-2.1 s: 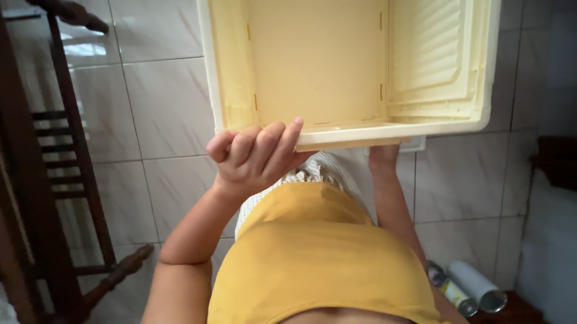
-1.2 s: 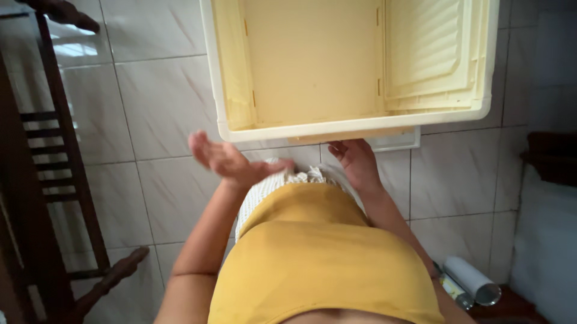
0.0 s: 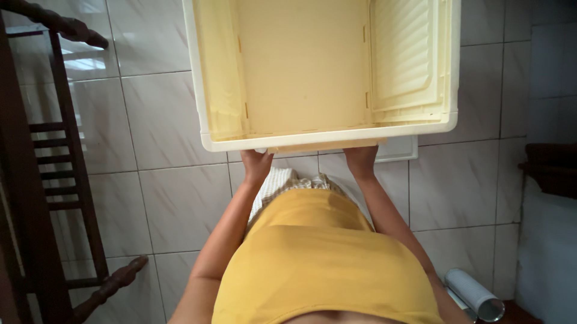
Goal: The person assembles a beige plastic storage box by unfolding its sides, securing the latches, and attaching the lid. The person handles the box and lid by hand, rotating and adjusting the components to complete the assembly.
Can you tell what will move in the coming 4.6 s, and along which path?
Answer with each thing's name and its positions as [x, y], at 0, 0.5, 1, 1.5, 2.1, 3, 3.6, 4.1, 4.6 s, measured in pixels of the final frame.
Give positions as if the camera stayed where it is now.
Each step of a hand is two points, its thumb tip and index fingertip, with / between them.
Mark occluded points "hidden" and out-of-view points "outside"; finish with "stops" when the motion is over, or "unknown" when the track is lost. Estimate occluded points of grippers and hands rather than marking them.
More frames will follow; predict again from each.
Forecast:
beige plastic storage box cabinet: [320, 72] [299, 58] [247, 21] [274, 26] [318, 47] [314, 53] [164, 31] stops
beige plastic lid: [397, 149] [397, 149] [397, 149] [397, 149] [397, 149] [397, 149] [397, 149] [397, 149] [409, 89]
left hand: [275, 141]/[263, 129] [263, 141]/[238, 122] [307, 178]/[272, 171] [312, 102]/[307, 78] [261, 162]/[259, 145] [134, 170]/[139, 154] [326, 158]/[338, 146] [331, 159]/[337, 151] [330, 180]/[341, 172]
right hand: [343, 132]/[350, 125] [334, 144]/[352, 127] [321, 174]/[308, 154] [374, 104]/[369, 87] [486, 28]/outside [464, 110]/[471, 82] [483, 119]/[499, 109] [400, 172]/[395, 176] [402, 150]/[403, 158]

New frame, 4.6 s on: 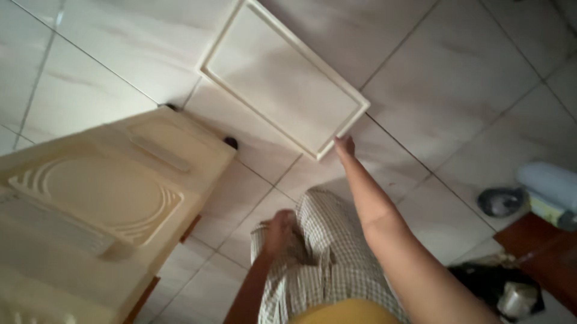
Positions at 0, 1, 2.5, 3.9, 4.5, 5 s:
beige plastic lid: [283, 78] [279, 204] outside outside outside outside
left hand: [287, 225]/[290, 210] [283, 221]/[285, 210] outside outside outside outside
right hand: [331, 130]/[341, 133] [337, 138]/[347, 128] [442, 146]/[428, 98] [60, 56]/[68, 21] outside outside

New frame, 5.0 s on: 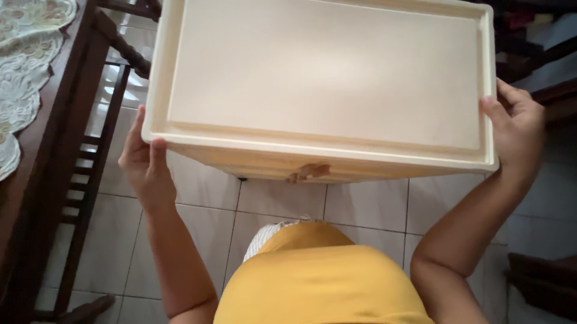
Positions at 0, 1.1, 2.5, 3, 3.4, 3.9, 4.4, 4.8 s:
beige plastic storage box cabinet: [311, 168] [282, 172] [360, 166] [360, 163] [355, 170] [354, 176] [357, 178] [400, 155]
beige plastic lid: [325, 76] [283, 82] [202, 122] [196, 131] [198, 135] [203, 138] [208, 126] [228, 114]
left hand: [160, 134]/[142, 108] [175, 126]/[181, 113] [353, 242]/[327, 168] [333, 215]/[317, 182] [336, 215]/[315, 189] [338, 216]/[315, 199] [349, 215]/[317, 193] [227, 181]/[212, 163]
right hand: [486, 99]/[491, 77] [441, 147]/[439, 110] [374, 175]/[360, 156] [377, 182]/[371, 167] [369, 168]/[360, 134] [370, 165]/[357, 144] [372, 158]/[362, 138] [359, 236]/[354, 221]

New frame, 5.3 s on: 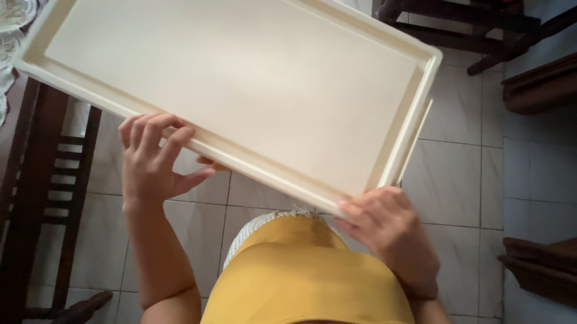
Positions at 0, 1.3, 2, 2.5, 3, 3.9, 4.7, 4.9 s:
beige plastic storage box cabinet: [413, 142] [299, 163] [294, 172] [304, 159] [202, 151] [263, 188] [259, 203] [258, 199]
beige plastic lid: [236, 81] [287, 62] [331, 53] [323, 45] [321, 51] [329, 76] [326, 101] [323, 101]
left hand: [219, 167]/[189, 133] [234, 165]/[201, 159] [208, 185]/[189, 165] [241, 196]/[228, 185] [281, 211]/[288, 196] [226, 167]/[238, 157] [230, 183]/[229, 166] [235, 184]/[226, 161]
right hand: [336, 223]/[342, 204] [451, 119]/[454, 103] [329, 159]/[336, 140] [353, 135]/[362, 114] [403, 99]/[395, 86] [313, 217]/[310, 209] [296, 239]/[301, 225] [296, 226]/[298, 215]

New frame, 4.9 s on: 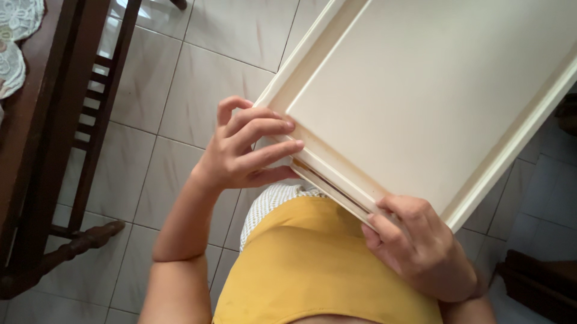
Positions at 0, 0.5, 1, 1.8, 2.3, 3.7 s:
beige plastic storage box cabinet: [329, 192] [328, 192] [334, 203] [258, 152] [403, 128] [364, 101]
beige plastic lid: [433, 90] [434, 89] [412, 59] [378, 52] [382, 34] outside
left hand: [303, 170]/[302, 145] [303, 168]/[295, 140] [313, 185]/[310, 154] [366, 216]/[379, 202] [293, 182]/[309, 163] [209, 28]/[210, 13]
right hand: [364, 225]/[374, 217] [362, 224]/[375, 212] [494, 125]/[469, 125] [504, 54]/[515, 51] [483, 85]/[493, 77] [516, 122]/[541, 110]

